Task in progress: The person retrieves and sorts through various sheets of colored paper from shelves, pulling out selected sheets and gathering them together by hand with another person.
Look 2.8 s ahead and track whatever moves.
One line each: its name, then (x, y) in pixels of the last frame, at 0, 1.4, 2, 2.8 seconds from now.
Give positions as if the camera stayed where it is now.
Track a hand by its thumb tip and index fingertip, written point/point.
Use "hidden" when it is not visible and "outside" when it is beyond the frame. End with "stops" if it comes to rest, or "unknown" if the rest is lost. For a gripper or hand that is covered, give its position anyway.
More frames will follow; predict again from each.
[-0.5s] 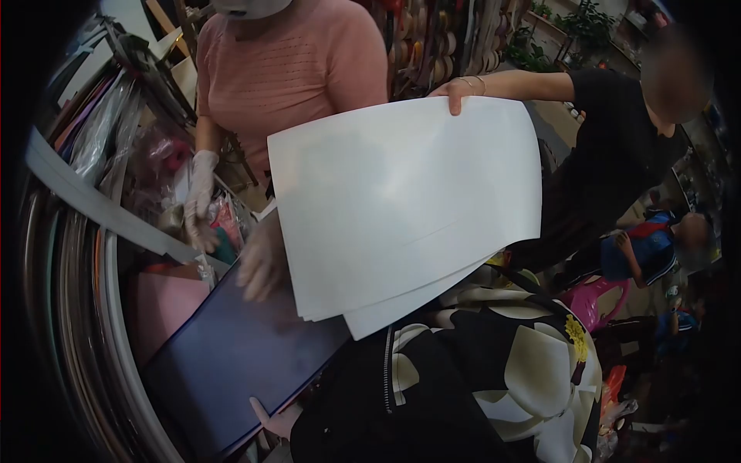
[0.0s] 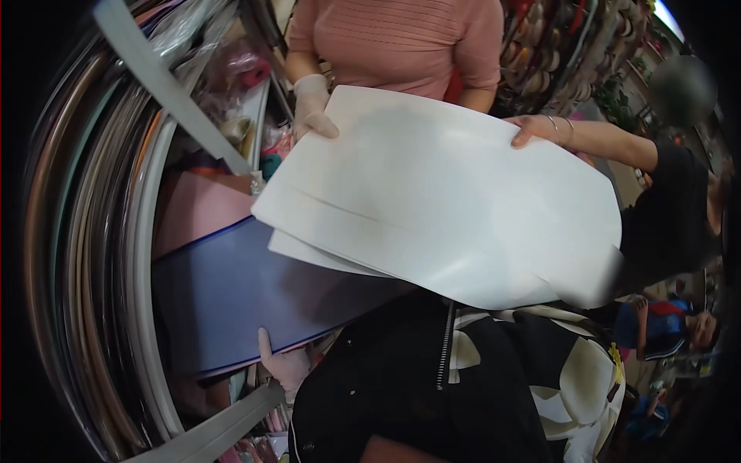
stack of colored paper with dark blue sheets: (266, 295) (300, 299) (279, 296) (267, 282)
left hand: (284, 331)/(265, 322) (263, 332)/(270, 313) (306, 338)/(298, 332) (269, 312)/(262, 313)
right hand: (451, 175)/(447, 167) (295, 268)/(289, 265) (276, 295)/(272, 292) (276, 316)/(274, 313)

